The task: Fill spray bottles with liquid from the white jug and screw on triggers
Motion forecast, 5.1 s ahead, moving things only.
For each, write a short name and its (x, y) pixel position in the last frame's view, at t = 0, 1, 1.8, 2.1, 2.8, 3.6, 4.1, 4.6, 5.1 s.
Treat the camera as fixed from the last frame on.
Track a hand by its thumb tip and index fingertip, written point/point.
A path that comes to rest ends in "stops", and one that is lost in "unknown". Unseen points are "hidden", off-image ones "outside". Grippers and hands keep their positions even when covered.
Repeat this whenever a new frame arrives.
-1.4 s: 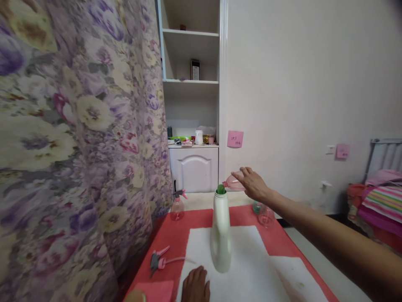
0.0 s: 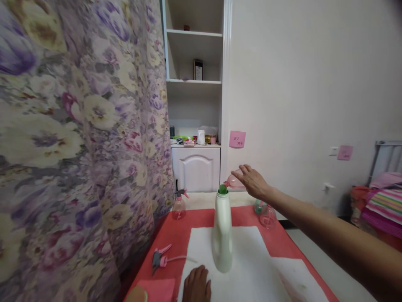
translucent pink spray bottle: (236, 180) (233, 179) (229, 180) (227, 182) (256, 224) (245, 297) (245, 296) (245, 295) (246, 293)
grey and pink spray trigger with tube: (160, 259) (160, 259) (160, 259) (160, 259) (160, 259) (160, 259) (167, 252) (175, 245) (201, 226)
left hand: (205, 279)/(208, 271) (205, 280)/(207, 272) (204, 282)/(208, 272) (203, 283)/(207, 273) (205, 286)/(210, 276) (175, 263)/(174, 266) unknown
right hand: (248, 181)/(232, 172) (239, 177)/(227, 172) (232, 176)/(224, 174) (232, 178)/(223, 176) (255, 234)/(252, 211) outside/(247, 274) unknown

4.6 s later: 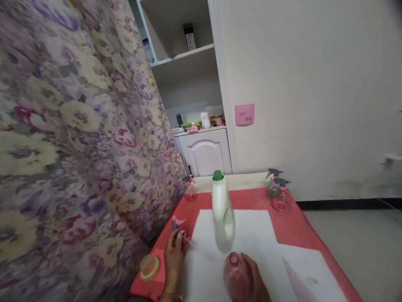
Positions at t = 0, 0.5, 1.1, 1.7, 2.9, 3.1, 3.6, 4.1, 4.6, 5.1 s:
translucent pink spray bottle: (237, 277) (236, 276) (237, 276) (238, 278) (237, 291) (241, 295) (242, 299) (243, 298) (246, 298) (242, 290)
grey and pink spray trigger with tube: (178, 226) (185, 216) (220, 227) (229, 246) (228, 253) (230, 250) (225, 237) (225, 235) (226, 235) (230, 242)
left hand: (181, 232)/(180, 230) (190, 228)/(187, 222) (222, 241)/(212, 237) (237, 253)/(232, 249) (235, 267)/(232, 249) (233, 262)/(234, 246) (228, 255)/(232, 249) (227, 254)/(229, 244) (230, 254)/(230, 244) (233, 258)/(233, 243)
right hand: (235, 276)/(242, 257) (235, 278)/(242, 256) (235, 285)/(242, 255) (237, 289)/(243, 255) outside/(235, 258) outside/(235, 262) outside/(236, 279) outside/(239, 271) outside/(241, 269) outside/(243, 262)

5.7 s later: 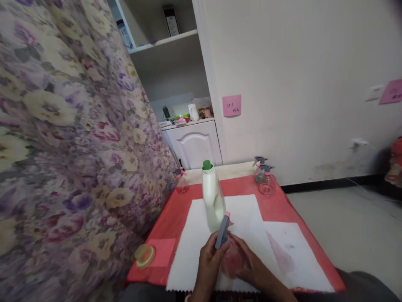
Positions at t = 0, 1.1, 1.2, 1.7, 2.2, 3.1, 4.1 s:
translucent pink spray bottle: (232, 258) (230, 270) (229, 271) (229, 272) (228, 272) (230, 266) (229, 270)
grey and pink spray trigger with tube: (223, 231) (226, 230) (225, 232) (227, 231) (227, 230) (228, 230) (227, 241)
left hand: (227, 243)/(227, 232) (227, 248)/(227, 229) (227, 249)/(227, 228) (226, 251)/(225, 228) (228, 247)/(228, 237) (229, 242)/(228, 233) (227, 242)/(228, 234)
right hand: (237, 274)/(231, 235) (226, 246)/(224, 238) (226, 246)/(224, 239) (226, 244)/(230, 242) (228, 245)/(229, 243) (241, 239)/(238, 228) (235, 268)/(227, 256)

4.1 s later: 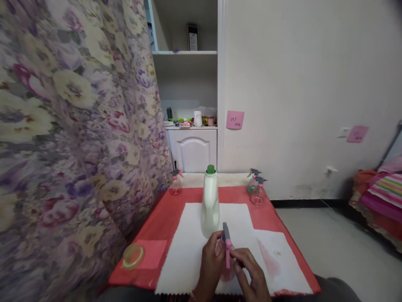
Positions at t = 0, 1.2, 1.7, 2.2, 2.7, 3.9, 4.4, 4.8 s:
translucent pink spray bottle: (227, 268) (227, 267) (229, 265) (226, 268) (223, 265) (228, 258) stops
left hand: (226, 242)/(227, 235) (228, 245)/(229, 238) (227, 252)/(222, 235) (227, 253)/(218, 227) (214, 238)/(217, 229) (232, 228)/(232, 225) (231, 228)/(231, 228) (230, 227)/(229, 228)
right hand: (237, 263)/(229, 253) (227, 245)/(224, 235) (225, 244)/(224, 247) (223, 244)/(231, 243) (220, 240)/(229, 240) (226, 235)/(229, 238) stops

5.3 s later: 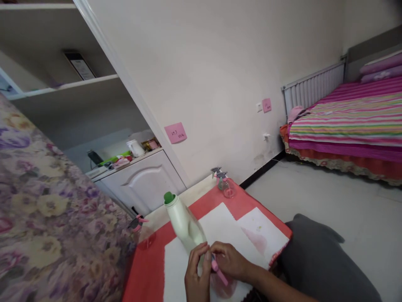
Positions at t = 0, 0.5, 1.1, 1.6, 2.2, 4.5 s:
grey and pink spray trigger with tube: (214, 263) (214, 263) (214, 262) (216, 262) (213, 257) (204, 241)
left hand: (209, 253)/(210, 250) (208, 253)/(209, 250) (208, 253)/(210, 249) (208, 253)/(209, 249) (205, 260)/(207, 247) (208, 255)/(215, 246)
right hand: (211, 261)/(211, 264) (208, 260)/(212, 260) (205, 274)/(212, 259) (207, 276)/(212, 258) (214, 284)/(211, 260) unknown

